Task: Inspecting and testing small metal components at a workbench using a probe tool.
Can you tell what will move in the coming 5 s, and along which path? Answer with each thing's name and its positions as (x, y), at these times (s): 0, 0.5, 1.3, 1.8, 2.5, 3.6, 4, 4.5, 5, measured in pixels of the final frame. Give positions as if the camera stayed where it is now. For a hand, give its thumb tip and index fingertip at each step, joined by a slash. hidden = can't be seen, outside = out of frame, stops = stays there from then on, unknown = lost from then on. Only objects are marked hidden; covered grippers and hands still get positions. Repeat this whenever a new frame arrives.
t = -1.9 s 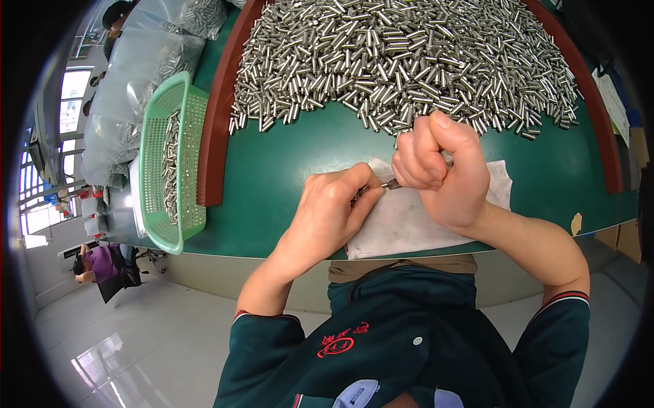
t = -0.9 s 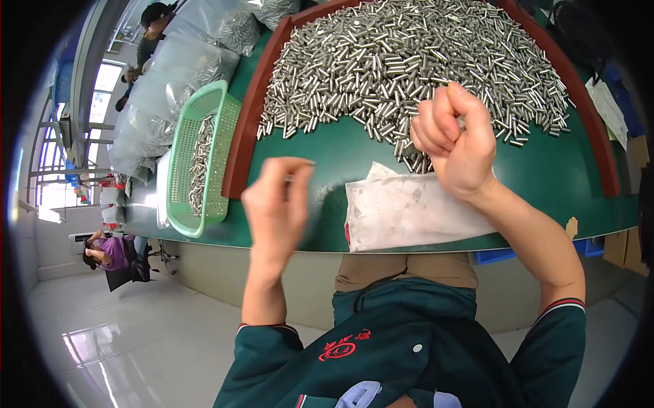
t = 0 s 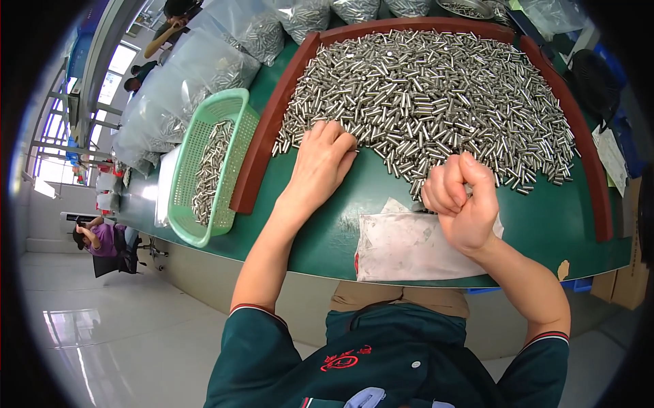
metal probe tool: (423, 208) (420, 208) (414, 207) (413, 210) (410, 214) (431, 196) (431, 195) (429, 219) (424, 222)
small steel cylinder: hidden (361, 153) (399, 213) (401, 219) (400, 218) hidden hidden hidden hidden
small steel cylinder: hidden hidden hidden hidden hidden (389, 163) (397, 200) (407, 223) (408, 224)
left hand: (350, 154)/(348, 148) (358, 158)/(354, 154) (389, 215)/(389, 210) (389, 223)/(383, 219) (391, 222)/(385, 220) (388, 168)/(371, 166) (391, 203)/(390, 199) (395, 228)/(391, 223) (396, 228)/(389, 227)

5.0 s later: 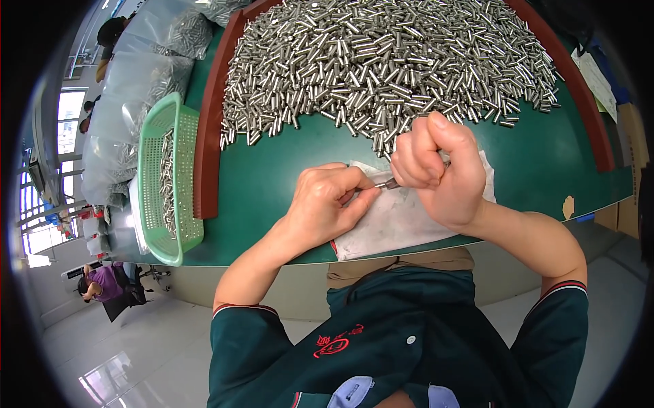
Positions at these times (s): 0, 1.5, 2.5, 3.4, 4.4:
metal probe tool: (392, 184) hidden (415, 130) (397, 177) (403, 161)
small steel cylinder: hidden (340, 105) (379, 173) (387, 180) (363, 150)
left hand: (368, 193)/(360, 194) (327, 111)/(336, 112) (362, 176)/(360, 170) (370, 190)/(364, 189) (353, 149)/(364, 144)
right hand: (431, 110)/(439, 169) (436, 160)/(446, 160) (479, 79)/(476, 138) (429, 109)/(437, 164) (444, 95)/(454, 150)

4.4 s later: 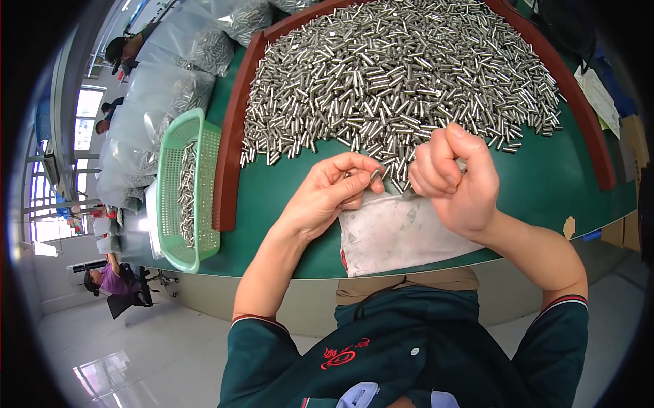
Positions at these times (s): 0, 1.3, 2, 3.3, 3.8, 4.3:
metal probe tool: (409, 188) hidden (395, 209) (413, 177) stops
small steel cylinder: (375, 175) (388, 210) (388, 208) hidden hidden hidden
left hand: (366, 174)/(376, 170) (379, 215)/(367, 215) (378, 214)/(369, 214) (349, 163)/(344, 161) (342, 149)/(332, 152) (341, 154)/(335, 154)

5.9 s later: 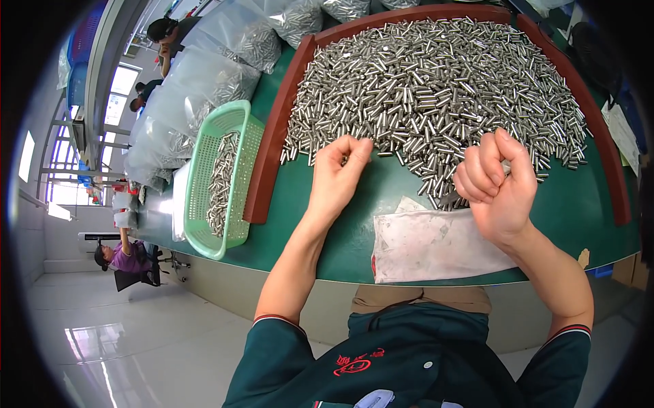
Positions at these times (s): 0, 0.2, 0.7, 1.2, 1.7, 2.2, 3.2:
metal probe tool: (451, 199) (450, 200) (441, 216) (436, 217) (433, 217) (447, 207) hidden
small steel cylinder: (385, 154) (385, 156) (423, 218) (423, 220) (422, 220) (423, 219) hidden
left hand: (360, 142)/(365, 158) (381, 161)/(375, 155) (411, 223)/(407, 222) (412, 225)/(407, 223) (411, 225)/(404, 223) (411, 222)/(406, 221) (410, 221)/(399, 209)
right hand: (497, 128)/(501, 179) (496, 130)/(500, 181) (481, 155)/(481, 204) (469, 160)/(472, 209) (452, 177)/(456, 219) (483, 146)/(484, 195) unknown

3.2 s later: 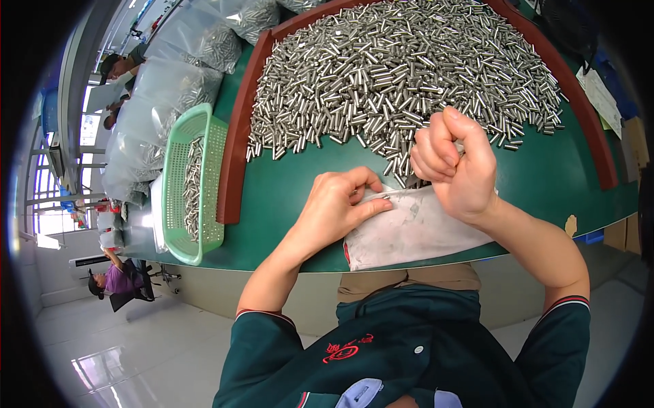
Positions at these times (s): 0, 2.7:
left hand: (380, 204)/(368, 193) (322, 135)/(328, 147)

